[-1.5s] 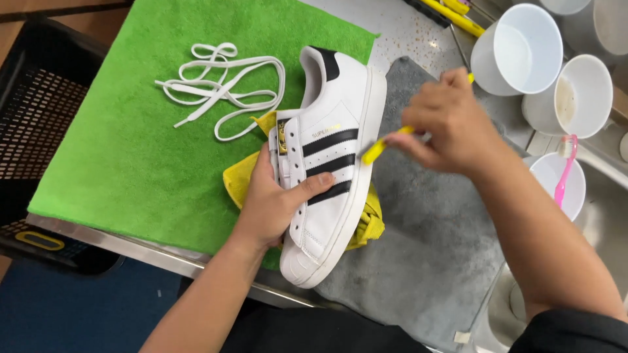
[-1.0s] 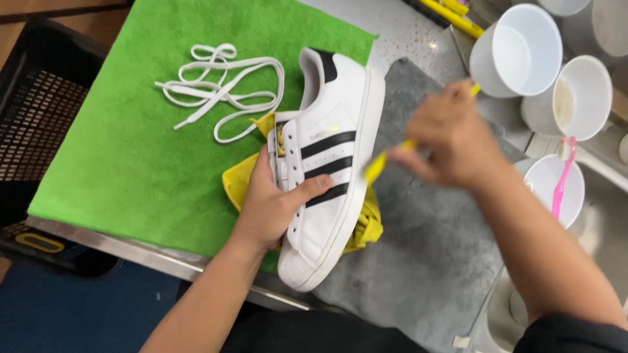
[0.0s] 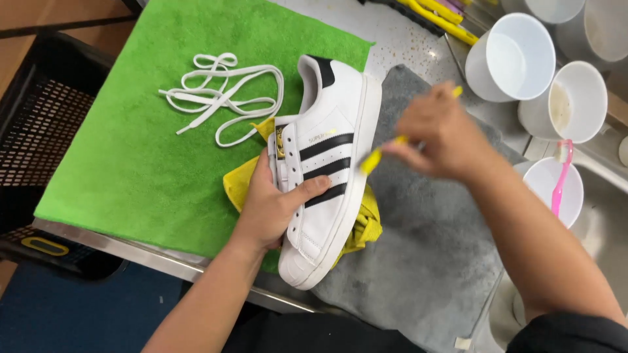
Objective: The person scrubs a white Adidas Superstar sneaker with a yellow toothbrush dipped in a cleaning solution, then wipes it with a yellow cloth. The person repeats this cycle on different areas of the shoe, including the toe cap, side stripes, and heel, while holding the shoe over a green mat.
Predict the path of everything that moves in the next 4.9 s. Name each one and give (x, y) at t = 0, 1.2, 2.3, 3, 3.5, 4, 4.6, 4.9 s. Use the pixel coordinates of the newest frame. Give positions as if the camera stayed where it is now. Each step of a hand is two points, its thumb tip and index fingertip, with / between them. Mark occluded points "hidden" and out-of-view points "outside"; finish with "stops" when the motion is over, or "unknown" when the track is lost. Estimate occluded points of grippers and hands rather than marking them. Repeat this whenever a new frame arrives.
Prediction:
white sneaker with black stripes: (326, 167) (324, 163) (328, 159) (327, 159) (325, 164) (325, 163) (255, 171) (186, 189)
yellow toothbrush: (407, 135) (379, 226) (399, 223) (412, 214) (370, 251) (391, 216) (470, 180) (484, 219)
yellow cloth: (243, 184) (243, 184) (243, 184) (243, 184) (243, 184) (243, 184) (243, 184) (321, 210)
left hand: (327, 180)/(303, 142) (324, 180)/(299, 143) (327, 178)/(301, 142) (327, 177)/(303, 141) (325, 179)/(300, 144) (327, 178)/(303, 139) (251, 201)/(232, 148) (198, 231)/(116, 159)
right hand: (382, 150)/(413, 151) (342, 250)/(392, 235) (369, 238)/(417, 230) (389, 216)/(428, 219) (337, 276)/(389, 255) (363, 233)/(397, 214) (403, 153)/(410, 137) (336, 195)/(339, 183)

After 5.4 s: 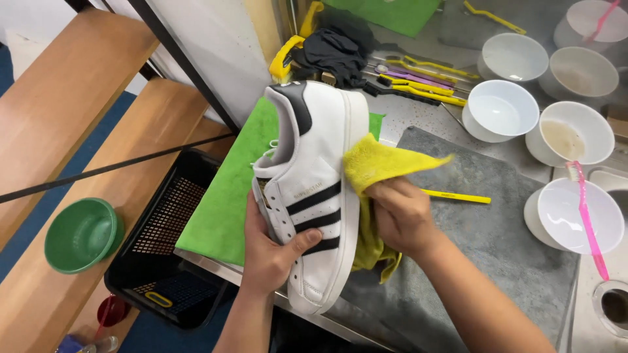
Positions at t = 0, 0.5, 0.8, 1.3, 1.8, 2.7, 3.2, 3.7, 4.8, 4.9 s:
white sneaker with black stripes: (314, 194) (286, 153) (283, 140) (198, 124) (255, 169) (350, 213) (350, 287) (350, 284) (352, 279) (355, 280)
yellow toothbrush: (446, 195) (446, 195) (446, 195) (446, 195) (446, 195) (447, 193) (460, 183) (561, 117) (503, 140) (468, 184)
yellow cloth: (378, 186) (358, 223) (358, 219) (354, 230) (299, 231) stops
left hand: (318, 230)/(277, 176) (291, 168)/(264, 144) (283, 146)/(276, 136) (152, 123)/(180, 94) (229, 171)/(264, 158) (337, 253)/(321, 181) (327, 309)/(323, 251) (320, 314)/(309, 259) (329, 303)/(315, 254) (331, 302)/(317, 255)
right hand: (381, 192)/(365, 193) (338, 266)/(320, 257) (337, 266)/(317, 259) (405, 236)/(413, 269) (350, 231)/(342, 200) (442, 197)/(441, 187) (463, 190)/(453, 196) (541, 111)/(542, 106) (505, 139)/(504, 148) (471, 179)/(465, 186)

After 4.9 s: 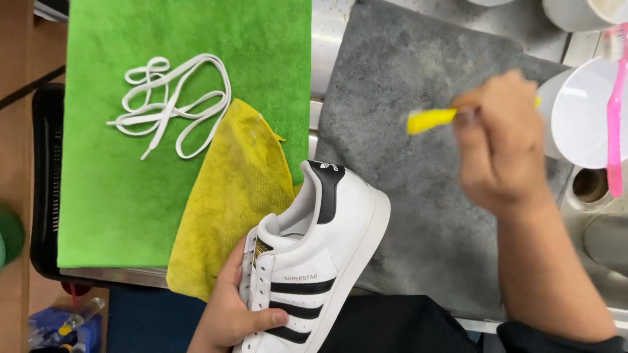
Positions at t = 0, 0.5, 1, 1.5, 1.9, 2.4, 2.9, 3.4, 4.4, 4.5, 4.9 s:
yellow toothbrush: (463, 113) (429, 162) (404, 190) (393, 187) (404, 155) (409, 171) (400, 195) (401, 178) (397, 186) (414, 154) (408, 154)
right hand: (470, 105)/(456, 112) (416, 171)/(417, 177) (381, 219)/(404, 209) (376, 204)/(401, 199) (375, 193)/(398, 190) (385, 195)/(399, 193) (384, 202)/(397, 202) (379, 190)/(393, 195) (369, 201)/(397, 200) (370, 180)/(399, 183) (371, 176)/(398, 184)

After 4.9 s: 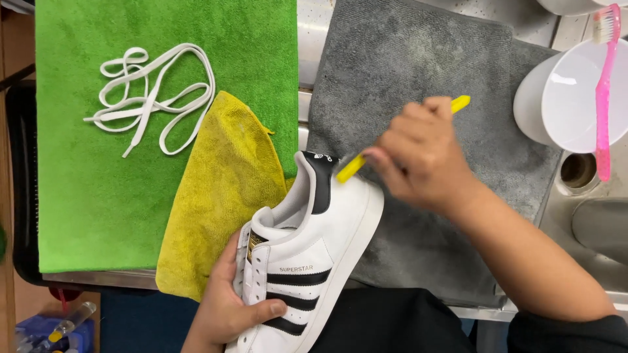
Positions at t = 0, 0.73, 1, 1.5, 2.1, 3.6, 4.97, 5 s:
white sneaker with black stripes: (307, 255) (307, 256) (303, 253) (302, 256) (252, 275) (214, 278) (305, 228) (303, 227)
yellow toothbrush: (399, 139) (405, 143) (382, 196) (405, 206) (432, 107) (431, 158) (433, 102) (434, 102)
yellow cloth: (221, 189) (221, 189) (221, 189) (221, 189) (221, 189) (253, 193) (232, 110) (232, 110)
left hand: (280, 305)/(260, 223) (282, 304)/(258, 222) (281, 305)/(258, 223) (280, 304)/(260, 222) (218, 349)/(207, 250) (220, 294)/(151, 242) (296, 264)/(261, 198) (296, 264)/(262, 198)
right hand: (362, 163)/(390, 171) (384, 140)/(397, 163) (362, 203)/(379, 207) (371, 218)/(401, 221) (406, 113)/(404, 103) (286, 266)/(285, 263) (440, 109)/(434, 101) (439, 110)/(435, 101)

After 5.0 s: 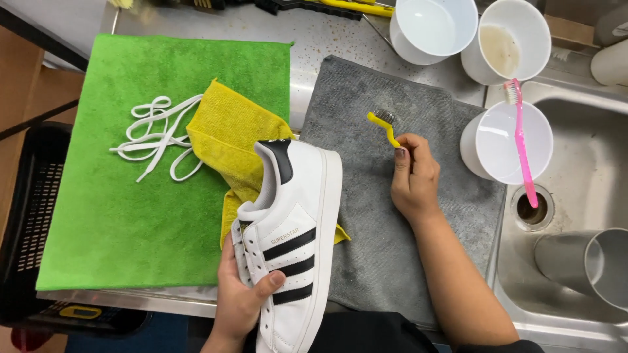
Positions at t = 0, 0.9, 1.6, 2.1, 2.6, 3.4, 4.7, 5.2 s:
yellow toothbrush: (395, 143) (402, 144) (483, 28) (469, 36) (440, 62) (371, 183) (374, 184) (355, 195)
left hand: (282, 273)/(254, 220) (281, 272)/(253, 218) (279, 270)/(255, 220) (285, 271)/(249, 219) (289, 272)/(251, 221) (300, 271)/(249, 224) (303, 270)/(250, 222) (309, 271)/(251, 223)
right hand: (400, 149)/(397, 143) (401, 149)/(402, 143) (486, 41)/(484, 36) (464, 33)/(469, 46) (448, 73)/(442, 69) (349, 194)/(367, 191) (354, 202)/(371, 194) (336, 204)/(354, 197)

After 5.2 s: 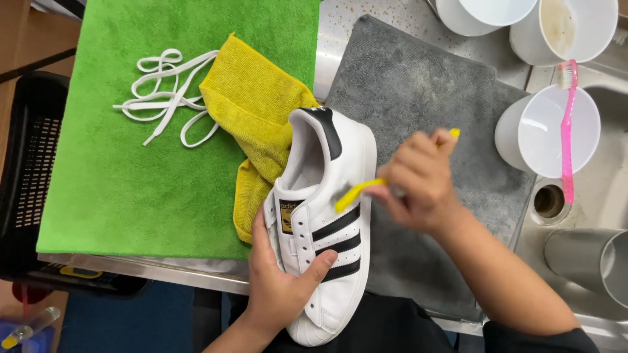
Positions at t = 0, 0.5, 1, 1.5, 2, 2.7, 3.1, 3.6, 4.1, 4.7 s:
white sneaker with black stripes: (324, 222) (327, 221) (325, 222) (325, 222) (318, 220) (306, 220) (311, 220) (311, 217) stops
yellow toothbrush: (392, 176) (383, 193) (385, 195) (379, 196) outside (440, 102) (389, 159) (387, 166) (382, 197) (380, 193)
left hand: (332, 254)/(271, 198) (336, 254)/(270, 199) (335, 255)/(270, 199) (334, 253)/(269, 198) (324, 251)/(269, 194) (320, 247)/(254, 197) (327, 250)/(257, 200) stops
right hand: (370, 185)/(387, 179) (359, 192)/(386, 190) (361, 194)/(384, 196) (351, 199)/(378, 201) outside (435, 97)/(443, 109) (354, 170)/(379, 168) (335, 190)/(375, 188) (337, 218)/(377, 203) (336, 217)/(376, 200)

